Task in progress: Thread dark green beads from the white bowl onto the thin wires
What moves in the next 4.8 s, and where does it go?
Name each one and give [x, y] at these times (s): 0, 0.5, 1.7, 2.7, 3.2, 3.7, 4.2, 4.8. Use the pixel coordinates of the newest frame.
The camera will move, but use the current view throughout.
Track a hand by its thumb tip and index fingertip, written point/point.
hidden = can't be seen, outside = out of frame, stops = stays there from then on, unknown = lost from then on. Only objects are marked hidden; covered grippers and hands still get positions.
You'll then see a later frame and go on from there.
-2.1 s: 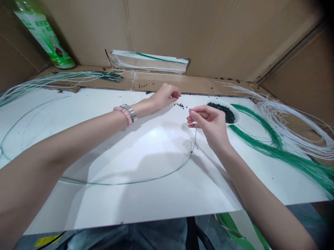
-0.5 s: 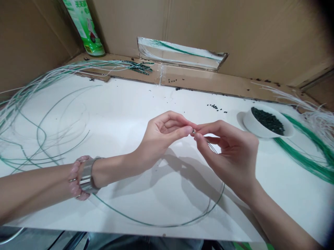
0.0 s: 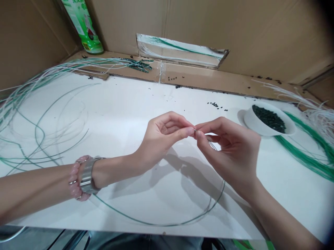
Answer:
green and white wire pair with beads: [170, 225] [170, 225] [167, 223] [168, 232] [165, 238] [176, 196] [185, 188] [188, 193]
dark green bead: [195, 131] [193, 131] [192, 133] [193, 132] [216, 144] [237, 154] [248, 151] [259, 157]
left hand: [196, 131]/[190, 129] [194, 127]/[188, 128] [196, 130]/[189, 129] [194, 130]/[193, 137] [205, 119]/[199, 125] [234, 95]/[226, 104] unknown
right hand: [197, 136]/[198, 137] [196, 138]/[196, 140] [194, 138]/[194, 140] [192, 137]/[196, 139] [207, 147]/[210, 150] [237, 110]/[238, 114] [256, 102]/[251, 106] [251, 111]/[250, 114]

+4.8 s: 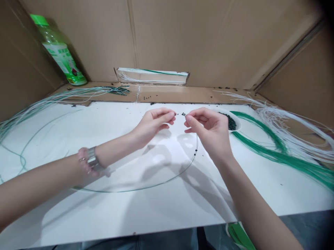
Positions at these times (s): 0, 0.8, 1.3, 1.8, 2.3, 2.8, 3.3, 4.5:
green and white wire pair with beads: [146, 187] [140, 196] [140, 199] [137, 201] [137, 200] [136, 200] [139, 200] [133, 209]
dark green bead: [196, 150] hidden hidden hidden hidden hidden [184, 162] [183, 160]
dark green bead: [175, 115] [169, 130] [170, 131] [169, 131] [168, 130] [167, 131] [169, 131] [174, 139]
left hand: [178, 114]/[176, 119] [171, 129]/[170, 133] [169, 131]/[169, 133] [169, 131]/[171, 132] [169, 131]/[171, 133] [169, 132]/[171, 134] [169, 134]/[171, 135] [161, 128]/[161, 134]
right hand: [186, 118]/[186, 121] [172, 133]/[172, 138] [172, 135]/[175, 141] [171, 136]/[173, 140] [169, 136]/[173, 140] [169, 137]/[171, 141] [170, 137]/[173, 139] [175, 146]/[176, 147]

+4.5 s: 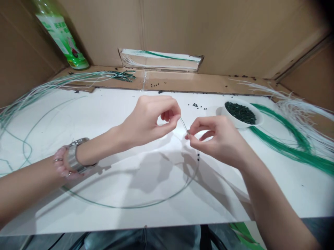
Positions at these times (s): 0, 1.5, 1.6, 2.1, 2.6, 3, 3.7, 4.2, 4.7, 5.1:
green and white wire pair with beads: [146, 206] [160, 187] [160, 187] [161, 193] [161, 190] [161, 192] stops
dark green bead: [198, 155] [215, 149] [217, 147] hidden hidden hidden hidden hidden hidden hidden
dark green bead: [188, 132] [216, 144] [219, 142] hidden hidden hidden hidden hidden hidden hidden
dark green bead: hidden hidden hidden [204, 114] [202, 116] [201, 118] [200, 121] [198, 122] [202, 119] [201, 118]
left hand: [177, 119]/[176, 126] [198, 106]/[194, 108] [202, 106]/[197, 108] [209, 112]/[202, 117] [207, 114]/[202, 118] [204, 120]/[201, 120] [203, 123]/[200, 123] [198, 122]/[202, 125] [200, 120]/[208, 120] [202, 119]/[202, 120]
right hand: [189, 139]/[191, 141] [208, 110]/[207, 113] [210, 108]/[210, 112] [206, 121]/[205, 122] [205, 123]/[204, 125] [205, 125]/[204, 126] [205, 125]/[202, 131] [205, 126]/[200, 133] [206, 124]/[206, 130] [207, 123]/[205, 129]

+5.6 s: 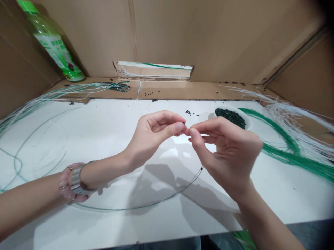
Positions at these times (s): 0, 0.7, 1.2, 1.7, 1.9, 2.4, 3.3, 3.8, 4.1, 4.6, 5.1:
green and white wire pair with beads: [147, 206] [148, 204] [147, 204] [148, 208] [146, 207] [149, 210] [150, 208] [147, 212] [141, 210] [151, 189] [157, 188]
dark green bead: [184, 124] [187, 128] [185, 130] [184, 129] [183, 128] [184, 131] [182, 133] hidden hidden hidden hidden
left hand: [187, 126]/[188, 126] [189, 128]/[189, 128] [185, 134]/[187, 134] [183, 130]/[188, 135] [183, 130]/[187, 134] [181, 134]/[191, 139] [181, 135]/[181, 142] [176, 130]/[174, 137] [176, 125]/[175, 133] [187, 110]/[188, 108] [192, 112]/[189, 113]
right hand: [192, 133]/[193, 137] [191, 135]/[192, 139] [189, 134]/[190, 139] [186, 135]/[187, 136] [188, 135]/[187, 138] [188, 138]/[185, 141] [187, 136]/[194, 142] [184, 135]/[189, 127] [186, 142]/[181, 135] [207, 115]/[209, 118] [209, 114]/[211, 117]

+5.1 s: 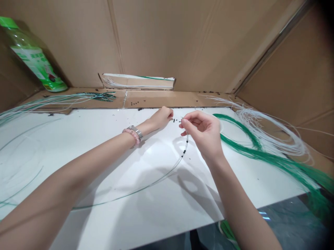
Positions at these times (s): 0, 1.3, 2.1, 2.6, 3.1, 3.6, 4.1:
green and white wire pair with beads: [137, 191] [124, 214] [125, 201] [127, 200] [128, 198] stops
dark green bead: hidden [154, 117] [160, 130] [161, 136] stops
left hand: [175, 119]/[173, 120] [150, 115]/[149, 110] [157, 127]/[158, 124] [162, 134]/[157, 129] [160, 134]/[153, 131] stops
right hand: [181, 122]/[183, 123] [152, 156]/[147, 160] [167, 142]/[166, 147] [168, 140]/[168, 144] [168, 143]/[166, 147] stops

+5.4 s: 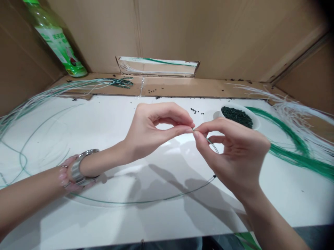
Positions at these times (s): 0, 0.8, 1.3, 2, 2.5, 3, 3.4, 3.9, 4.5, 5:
green and white wire pair with beads: [159, 199] [156, 200] [159, 199] [154, 201] [157, 200] [157, 200] [158, 200] [158, 201] [154, 201] [151, 199]
left hand: [193, 130]/[196, 127] [193, 130]/[197, 133] [191, 132]/[191, 140] [192, 129]/[193, 137] [193, 128]/[194, 131] [195, 129]/[195, 133] [196, 130]/[196, 134] [194, 129]/[193, 134] [192, 129]/[196, 133] [188, 129]/[191, 134]
right hand: [197, 136]/[197, 141] [196, 135]/[197, 140] [196, 137]/[194, 142] [192, 134]/[194, 135] [196, 132]/[197, 134] [196, 132]/[197, 135] [196, 133]/[197, 136] stops

